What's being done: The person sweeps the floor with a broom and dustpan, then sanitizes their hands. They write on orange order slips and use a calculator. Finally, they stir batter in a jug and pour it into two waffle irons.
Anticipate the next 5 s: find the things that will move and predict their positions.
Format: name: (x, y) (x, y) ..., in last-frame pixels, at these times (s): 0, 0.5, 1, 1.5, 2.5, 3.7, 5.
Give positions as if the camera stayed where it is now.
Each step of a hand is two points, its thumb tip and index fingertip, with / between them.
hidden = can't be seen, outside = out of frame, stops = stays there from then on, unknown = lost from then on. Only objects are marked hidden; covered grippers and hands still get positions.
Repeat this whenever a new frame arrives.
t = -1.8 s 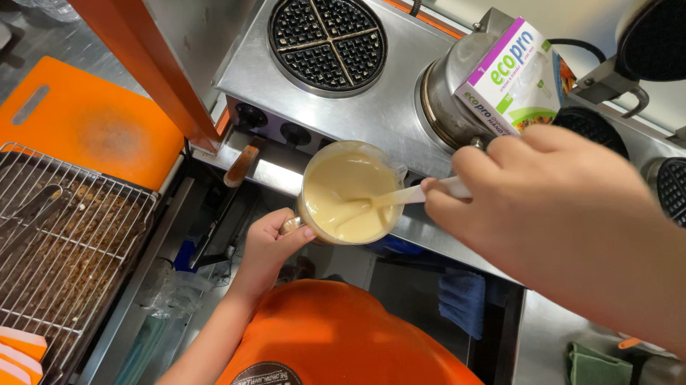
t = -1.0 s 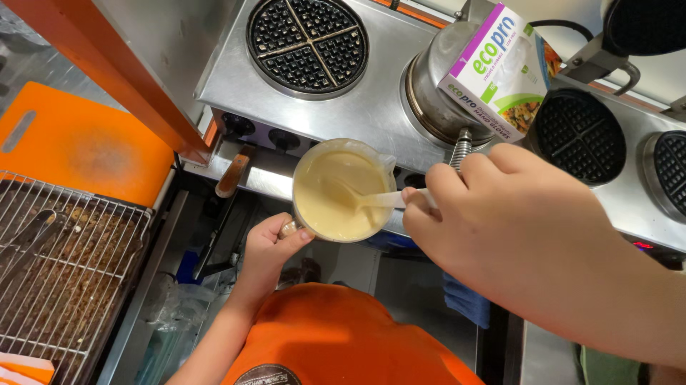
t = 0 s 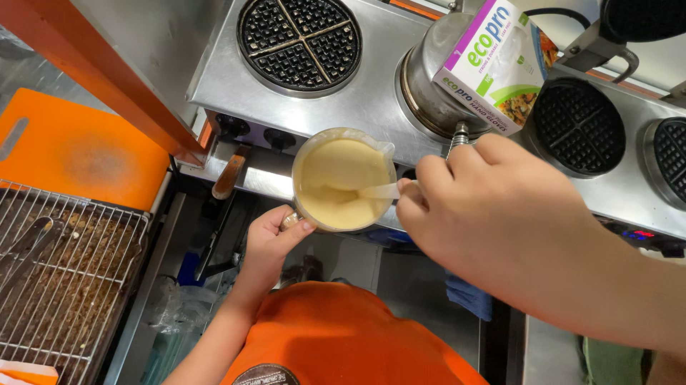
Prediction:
clear plastic batter jug: (343, 180) (344, 179) (344, 180) (344, 181) (344, 180) (343, 180) (294, 185)
white plastic ladle: (384, 191) (384, 187) (387, 182) (389, 181) (398, 171) (393, 180) (361, 173)
left hand: (309, 222)/(308, 230) (311, 222)/(310, 229) (310, 221)/(306, 229) (310, 222)/(304, 231) (311, 221)/(309, 227) (310, 221)/(294, 233) (266, 234)/(250, 250)
right hand: (433, 199)/(446, 193) (436, 193)/(443, 186) (438, 192)/(441, 183) (440, 196)/(452, 191) (453, 192)/(463, 189) (441, 193)/(459, 195) (463, 183)/(444, 161)

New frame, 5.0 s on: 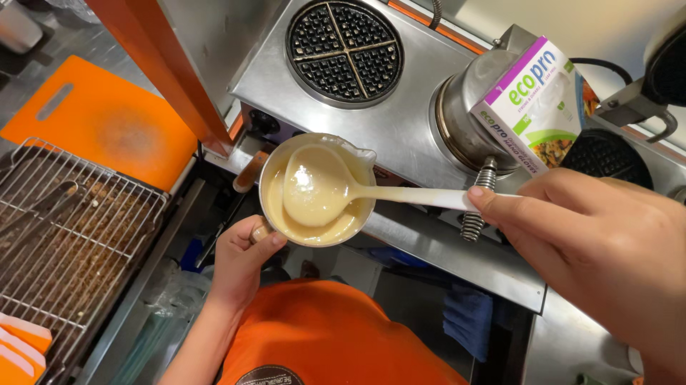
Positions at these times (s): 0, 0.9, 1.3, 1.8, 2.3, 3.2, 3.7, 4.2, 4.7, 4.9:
clear plastic batter jug: (316, 192) (292, 177) (295, 174) (310, 173) (321, 171) (323, 181) stops
white plastic ladle: (391, 194) (363, 164) (377, 164) (428, 124) (416, 40) (400, 33) (386, 34) (386, 13) (373, 8) (370, 13)
left hand: (281, 236)/(262, 249) (248, 219)/(226, 233) (249, 214)/(235, 224) (260, 206)/(242, 218) (272, 205)/(258, 214) (276, 213)/(272, 216) (275, 214)/(259, 221) (275, 212)/(264, 219) stops
right hand: (494, 221)/(478, 197) (464, 200)/(450, 171) (486, 187)/(471, 158) (552, 137)/(536, 113) (478, 55)/(492, 46) (441, 82)/(444, 76) (434, 103)/(430, 89) (431, 73)/(426, 65) (419, 58)/(420, 61) (413, 65)/(416, 70)

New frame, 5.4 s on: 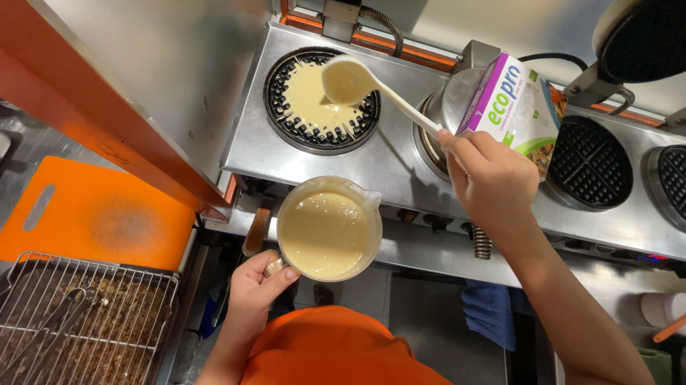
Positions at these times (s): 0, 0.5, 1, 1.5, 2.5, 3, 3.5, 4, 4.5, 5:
white plastic ladle: (392, 96) (387, 68) (377, 59) (384, 113) (396, 91) (393, 89) (379, 75) (364, 68) (376, 64) (399, 114)
right hand: (444, 143)/(442, 136) (432, 109)/(436, 113) (418, 98)/(420, 94) (436, 159)/(435, 155) (439, 131)/(441, 128) (423, 108)/(425, 103) (416, 97)/(416, 94) (403, 97)/(400, 90) (416, 93)/(412, 84) (451, 154)/(443, 137)

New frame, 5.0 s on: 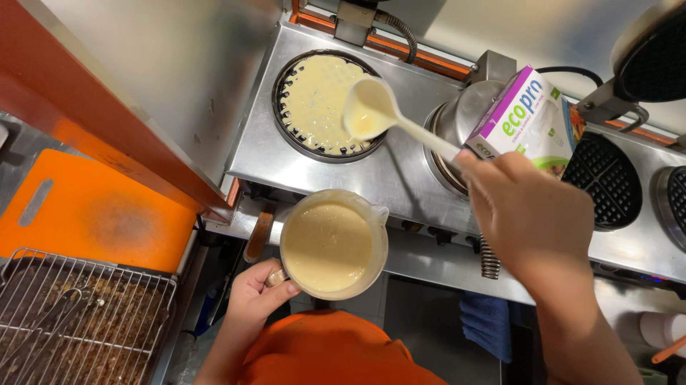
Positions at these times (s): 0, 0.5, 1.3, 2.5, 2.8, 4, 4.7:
white plastic ladle: (416, 130) (373, 65) (344, 83) (358, 73) (361, 69) (372, 136) (360, 119)
right hand: (467, 175)/(461, 157) (409, 102)/(398, 84) (395, 119)/(384, 94) (395, 116)/(386, 98) (397, 112)/(390, 94) (429, 185)/(418, 167) (411, 172)/(403, 155)

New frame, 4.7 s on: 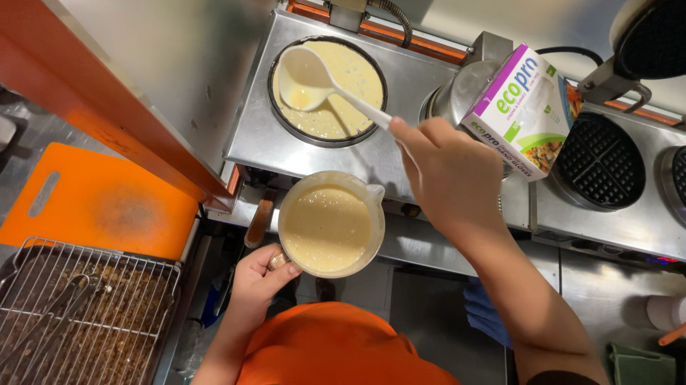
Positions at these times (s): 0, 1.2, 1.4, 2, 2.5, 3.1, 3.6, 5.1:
white plastic ladle: (350, 98) (390, 133) (424, 119) (425, 94) (394, 72) (421, 81) (405, 90) (392, 75)
right hand: (402, 150)/(393, 133) (446, 176)/(441, 160) (464, 166)/(462, 156) (462, 129)/(463, 122) (438, 98)/(441, 98) (456, 113)/(458, 105) (445, 118)/(447, 116) (422, 106)/(420, 99)

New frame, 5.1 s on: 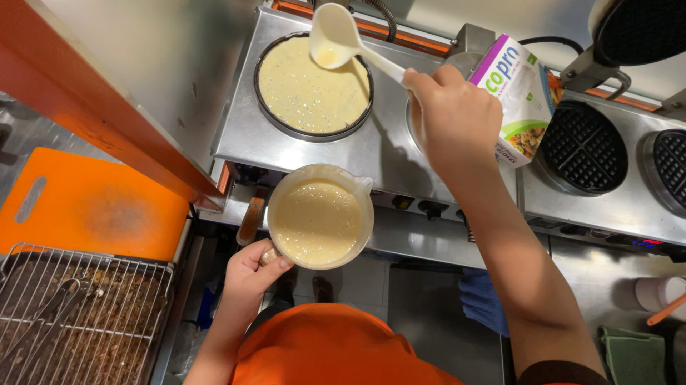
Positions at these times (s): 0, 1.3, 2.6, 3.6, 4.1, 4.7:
clear plastic batter jug: (320, 216) (319, 218) (319, 217) (319, 226) (264, 299) (223, 352)
white plastic ladle: (374, 59) (406, 112) (424, 52) (358, 181) (216, 215) (162, 238)
round waffle iron lid with spring handle: hidden hidden hidden outside outside (332, 35)
left hand: (286, 259)/(278, 268) (287, 259)/(289, 260) (287, 259)/(290, 259) (291, 278)/(289, 269) (267, 337)/(253, 315) outside/(237, 377)
right hand: (404, 90)/(403, 82) (460, 167)/(460, 156) (472, 112)/(474, 109) (430, 136)/(397, 140) unknown

